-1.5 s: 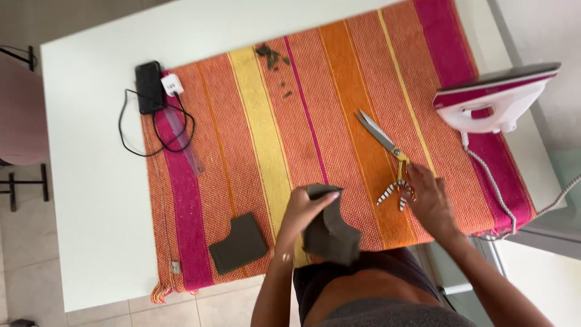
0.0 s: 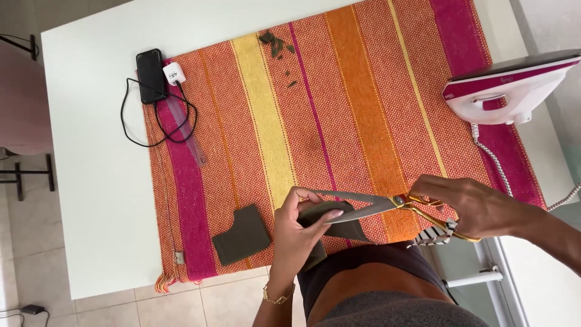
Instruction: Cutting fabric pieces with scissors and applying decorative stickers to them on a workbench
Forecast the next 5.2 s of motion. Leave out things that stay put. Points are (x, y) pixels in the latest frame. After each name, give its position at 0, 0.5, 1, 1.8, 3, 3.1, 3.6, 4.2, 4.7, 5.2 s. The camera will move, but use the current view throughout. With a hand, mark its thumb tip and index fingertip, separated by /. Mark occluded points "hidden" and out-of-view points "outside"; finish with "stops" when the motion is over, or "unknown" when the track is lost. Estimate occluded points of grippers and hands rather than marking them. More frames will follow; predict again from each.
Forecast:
gold-handled scissors: (399, 201) (394, 210) (397, 213) (403, 238) stops
olive fabric piece with curved stitching: (329, 223) (342, 232) (329, 237) (310, 233) (310, 240) (310, 240) (314, 238) (324, 234) (322, 231) (321, 229)
left hand: (340, 212)/(323, 203) (349, 223)/(324, 188) (345, 230)/(328, 224) (329, 270)/(337, 271) (332, 284)/(293, 296) (329, 290)/(293, 296) (320, 281)/(295, 287) (331, 278)/(311, 276) (332, 280)/(315, 274) (335, 274)/(324, 267)
right hand: (463, 212)/(412, 202) (461, 217)/(410, 202) (452, 228)/(416, 198) (454, 258)/(424, 211) (482, 231)/(423, 212) (477, 232)/(423, 214) (472, 227)/(423, 213) (470, 223)/(422, 212) (474, 223)/(422, 211) (462, 215)/(421, 215)

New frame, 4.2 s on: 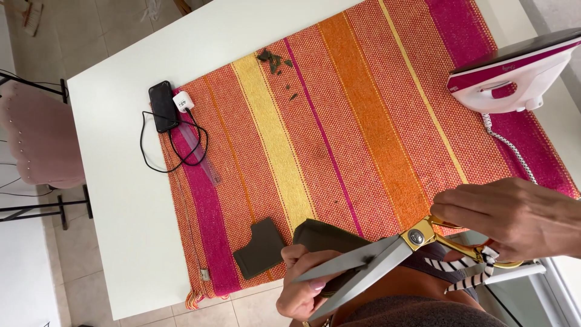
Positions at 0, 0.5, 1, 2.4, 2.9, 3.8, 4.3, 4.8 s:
gold-handled scissors: (417, 236) (416, 234) (416, 232) (362, 186) (359, 198) (356, 211) (409, 176) (370, 163)
olive fabric piece with curved stitching: (329, 242) (327, 239) (326, 237) (344, 233) (334, 232) (334, 232) (334, 239) (360, 278)
left hand: (339, 285)/(319, 285) (341, 287)/(324, 282) (344, 281)/(332, 274) (340, 212)/(329, 211) (347, 222)/(333, 210) (349, 221)/(335, 211) (386, 271)/(352, 241) (348, 255)/(332, 233)
right hand: (486, 215)/(433, 208) (491, 215)/(433, 208) (477, 208)/(433, 212) (361, 214)/(366, 195) (368, 208)/(367, 183) (400, 211)/(365, 211) (380, 218)/(396, 204) (363, 203)/(369, 201)

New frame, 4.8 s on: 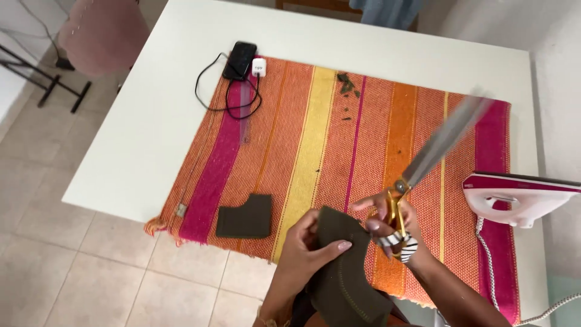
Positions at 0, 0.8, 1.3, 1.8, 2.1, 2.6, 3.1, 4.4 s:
gold-handled scissors: (400, 187) (373, 192) (385, 223) (335, 237) (332, 231) (333, 230) (333, 231) (336, 235)
olive fabric piece with curved stitching: (345, 268) (325, 214) (350, 204) (372, 196) (371, 194) (374, 201) (370, 202) (373, 208)
left hand: (349, 242)/(339, 223) (335, 210)/(335, 194) (325, 189)/(325, 183) (331, 197)/(329, 190) (329, 198)/(331, 191) (327, 203)/(329, 200) (325, 198)/(331, 197) (331, 204)/(340, 207)
right hand: (377, 214)/(381, 217) (349, 213)/(361, 208) (353, 238)/(360, 229) (349, 264)/(324, 268) (346, 259)/(321, 262) (348, 259)/(319, 260) (344, 259)/(317, 261) (335, 260)/(322, 266)

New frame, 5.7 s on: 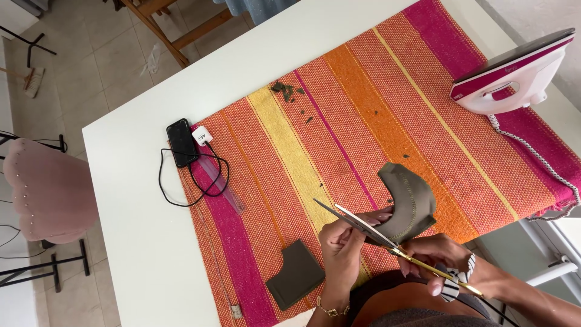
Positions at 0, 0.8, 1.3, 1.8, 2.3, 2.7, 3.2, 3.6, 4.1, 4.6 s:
gold-handled scissors: (398, 251) (401, 254) (420, 236) (390, 201) (396, 219) (402, 192) (394, 181) (393, 192) (385, 246) (391, 221)
olive fabric piece with curved stitching: (406, 207) (416, 212) (388, 218) (382, 247) (367, 232) (360, 233) (362, 230) (365, 236) (367, 242) (363, 247)
left hand: (369, 223)/(380, 221) (370, 224)/(386, 227) (358, 218)/(364, 212) (363, 220)/(365, 212) (359, 218)/(358, 215) (368, 225)/(344, 197) (372, 221)/(361, 204) (370, 217)/(358, 205) (367, 219)/(348, 208) (352, 217)/(342, 209)
right hand: (433, 290)/(408, 281) (441, 289)/(414, 284) (462, 285)/(412, 245) (387, 236)/(391, 221) (377, 235)/(384, 208) (375, 221)/(392, 219) (382, 214)/(382, 205) (379, 215)/(387, 205) (396, 218)/(378, 217) (383, 235)/(379, 211)

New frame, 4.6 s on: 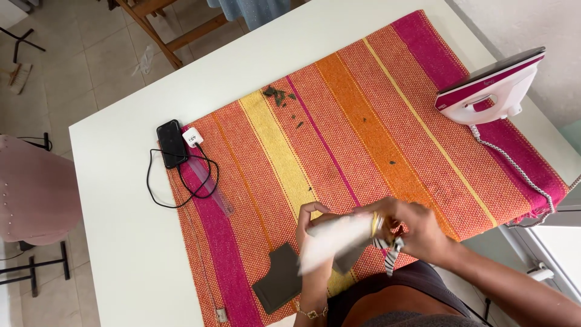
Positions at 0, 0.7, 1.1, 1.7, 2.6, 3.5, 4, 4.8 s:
gold-handled scissors: (374, 224) (382, 193) (373, 193) (413, 160) (418, 171) stops
olive fabric piece with curved stitching: (347, 250) (347, 223) (344, 233) (325, 268) (303, 274) (298, 273) stops
small olive fabric scrap: (392, 163) (392, 163) (392, 163) (392, 163) (386, 174) hidden hidden (285, 104)
small olive fabric scrap: (376, 207) (376, 207) (376, 207) (376, 207) (376, 207) (351, 223) hidden hidden
left hand: (338, 220)/(328, 213) (348, 228)/(342, 215) (343, 231)/(346, 220) (311, 247)/(311, 239) (338, 248)/(328, 238) (355, 228)/(351, 228) (310, 188)/(314, 194) (296, 136)/(299, 144)
right hand: (366, 238)/(362, 214) (360, 223)/(361, 214) (362, 221)/(366, 210) (431, 184)/(426, 161) (390, 174)/(392, 174) (385, 155)/(386, 151) (368, 130)/(368, 126) (288, 109)/(291, 105)

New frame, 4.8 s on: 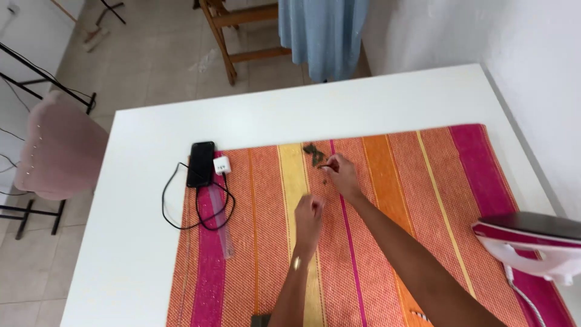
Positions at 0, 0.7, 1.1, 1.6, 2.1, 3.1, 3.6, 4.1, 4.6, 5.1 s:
olive fabric piece with curved stitching: (261, 321) (261, 321) outside outside outside (366, 310) (367, 300) (368, 305) (374, 316) (370, 319)
left hand: (321, 201)/(322, 210) (266, 285)/(264, 281) outside/(277, 308) outside/(308, 301) (348, 294)/(347, 285) (366, 323)/(365, 297) (368, 326)/(365, 304) (368, 326)/(368, 305) (367, 326)/(369, 306) (354, 295)/(356, 283)
right hand: (322, 168)/(327, 166) (331, 183)/(335, 164) (323, 286)/(313, 279) outside/(333, 312) (364, 291)/(365, 285) (371, 299)/(369, 296) (377, 301)/(369, 294) (378, 304)/(368, 295) (370, 296)/(372, 292) (357, 313)/(377, 300)

